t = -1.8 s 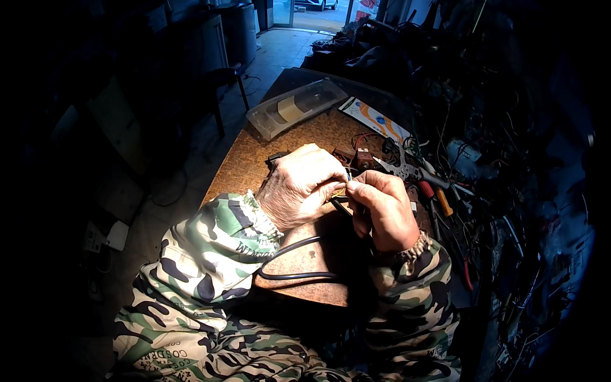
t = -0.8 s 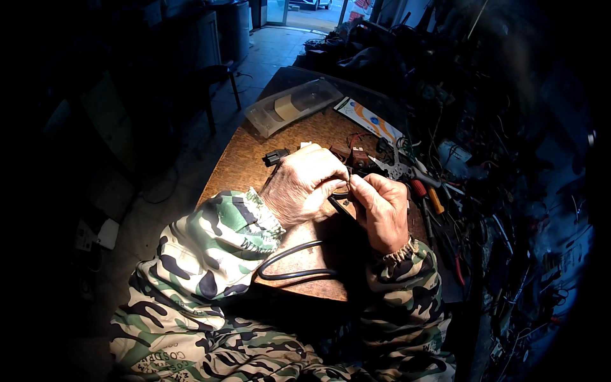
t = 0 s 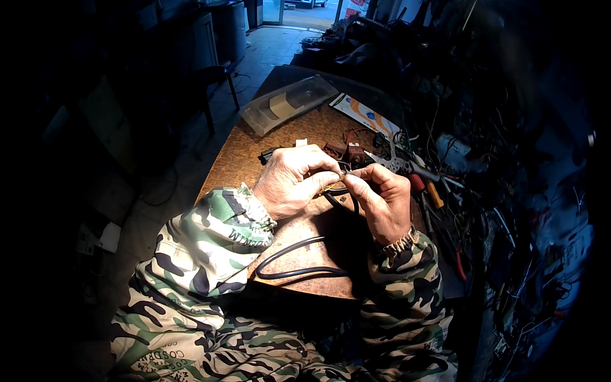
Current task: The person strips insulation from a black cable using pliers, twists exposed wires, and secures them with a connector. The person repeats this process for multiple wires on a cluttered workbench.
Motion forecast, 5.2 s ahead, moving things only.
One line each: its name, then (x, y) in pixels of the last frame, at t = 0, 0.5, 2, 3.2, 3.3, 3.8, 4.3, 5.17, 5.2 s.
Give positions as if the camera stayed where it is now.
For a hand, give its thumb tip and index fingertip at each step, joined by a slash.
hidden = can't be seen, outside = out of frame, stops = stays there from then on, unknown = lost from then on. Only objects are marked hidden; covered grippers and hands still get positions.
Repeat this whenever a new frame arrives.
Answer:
left hand: (334, 178)/(335, 173) (334, 182)/(336, 178) (333, 182)/(336, 180) (333, 185)/(335, 181) (335, 188)/(337, 183) (333, 185)/(335, 182) (337, 188)/(340, 185) (329, 191)/(334, 179) (326, 192)/(332, 179)
right hand: (348, 177)/(346, 179) (349, 173)/(347, 193) (349, 184)/(347, 172) (350, 178)/(348, 177) (351, 173)/(358, 188) (348, 173)/(354, 186) (345, 177)/(352, 188) (343, 186)/(340, 191) (341, 185)/(337, 190)

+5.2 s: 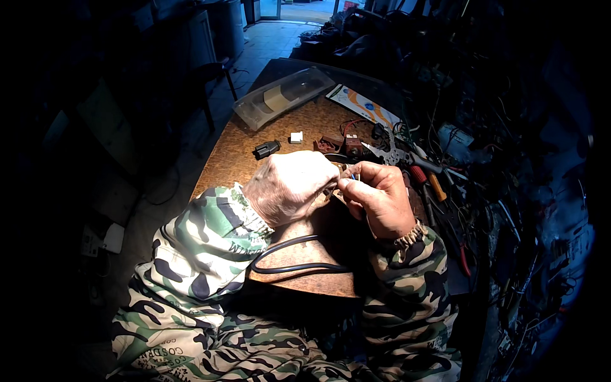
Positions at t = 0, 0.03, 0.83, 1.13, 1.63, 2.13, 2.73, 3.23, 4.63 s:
thick black cable: (269, 270) (270, 270) (282, 262) (268, 271) (282, 255) (281, 258) (275, 266) (281, 258) (277, 263)
left hand: (333, 186)/(338, 174) (330, 187)/(335, 174) (339, 178)/(337, 178) (324, 180)/(328, 176) (337, 168)/(334, 181) (334, 159)/(331, 177) (333, 184)/(327, 180) (335, 173)/(333, 179) (335, 173)/(336, 180)
right hand: (346, 181)/(343, 186) (345, 180)/(340, 185) (348, 182)/(352, 175) (344, 177)/(339, 183) (345, 186)/(345, 176) (351, 181)/(354, 170) (342, 179)/(339, 179) (345, 184)/(345, 173) (345, 181)/(348, 171)

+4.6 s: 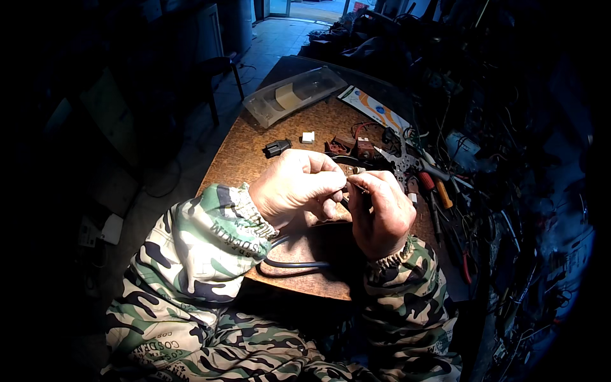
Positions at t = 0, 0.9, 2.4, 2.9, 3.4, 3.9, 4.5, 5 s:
left hand: (343, 175)/(342, 182) (335, 184)/(335, 181) (342, 189)/(340, 186) (337, 199)/(338, 192) (340, 179)/(343, 182) (338, 189)/(337, 182) (336, 183)/(336, 186) (340, 181)/(338, 185)
right hand: (352, 183)/(356, 174) (351, 179)/(346, 179) (350, 188)/(349, 179) (355, 187)/(348, 191) (352, 187)/(356, 179) (351, 186)/(342, 184) (344, 194)/(357, 189) (350, 190)/(352, 180)

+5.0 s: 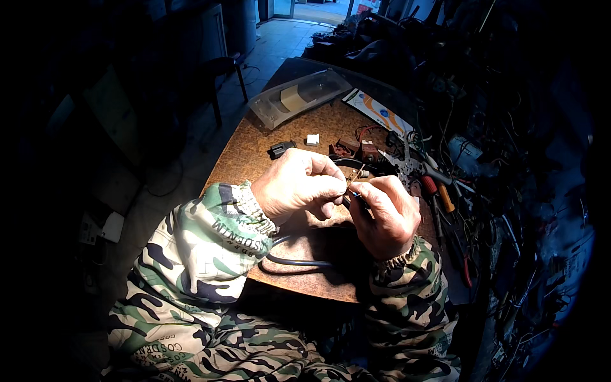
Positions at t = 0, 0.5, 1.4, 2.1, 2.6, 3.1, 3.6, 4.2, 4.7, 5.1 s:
left hand: (345, 184)/(343, 187) (344, 201)/(346, 191) (347, 191)/(347, 192) (340, 191)/(341, 180) (341, 187)/(342, 189) (343, 186)/(342, 189) (345, 192)/(350, 185) (346, 182)/(344, 190) (342, 201)/(338, 192) (348, 194)/(340, 189)
right hand: (355, 193)/(357, 183) (357, 196)/(354, 202) (358, 195)/(356, 197) (348, 195)/(354, 188) (348, 197)/(353, 183) (352, 194)/(355, 187) (360, 185)/(356, 192) stops

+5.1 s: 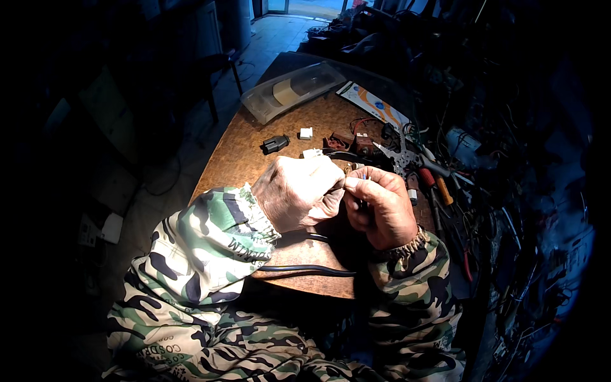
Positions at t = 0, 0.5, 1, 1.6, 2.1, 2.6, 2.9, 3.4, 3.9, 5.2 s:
thick black cable: (273, 268) (268, 264) (271, 261) (270, 261) (269, 260) (272, 259) (272, 261) (272, 260) (269, 262) (274, 256)
metal wire-stripping pliers: (404, 158) (404, 158) (404, 158) (432, 142) (365, 174) (358, 169) (358, 168) (359, 173) (412, 155) (413, 163)
left hand: (342, 189)/(334, 184) (336, 184)/(335, 180) (322, 147)/(321, 145) (314, 136)/(320, 139) (313, 136)/(318, 136) (327, 151)/(332, 153) (329, 151)/(333, 155) (328, 150)/(330, 155) (325, 144)/(332, 151) (339, 171)/(338, 181)
right hand: (352, 180)/(349, 186) (355, 170)/(345, 171) (390, 189)/(437, 150) (425, 171)/(442, 147) (378, 206)/(384, 171) (370, 206)/(383, 164) (371, 206)/(385, 161) (372, 210)/(377, 167) (405, 165)/(433, 143) (345, 184)/(350, 173)

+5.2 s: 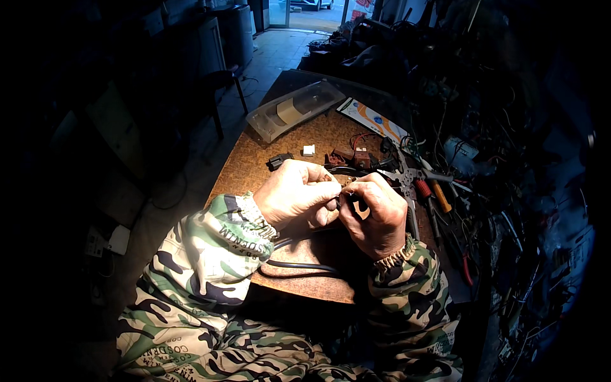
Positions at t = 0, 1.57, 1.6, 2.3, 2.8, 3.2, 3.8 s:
thin red wire: hidden hidden hidden (343, 179) (343, 166) (338, 159) (328, 126)
left hand: (338, 185)/(337, 195) (323, 158)/(325, 156) (321, 153)/(323, 152) (290, 126)/(292, 132) (293, 138)/(292, 138) (322, 149)/(319, 134) (323, 137)/(328, 140)
right hand: (344, 198)/(348, 188) (347, 184)/(338, 174) (348, 182)/(339, 170) (352, 182)/(350, 175) (345, 167)/(344, 170) (343, 162)/(340, 163) (418, 168)/(431, 156)

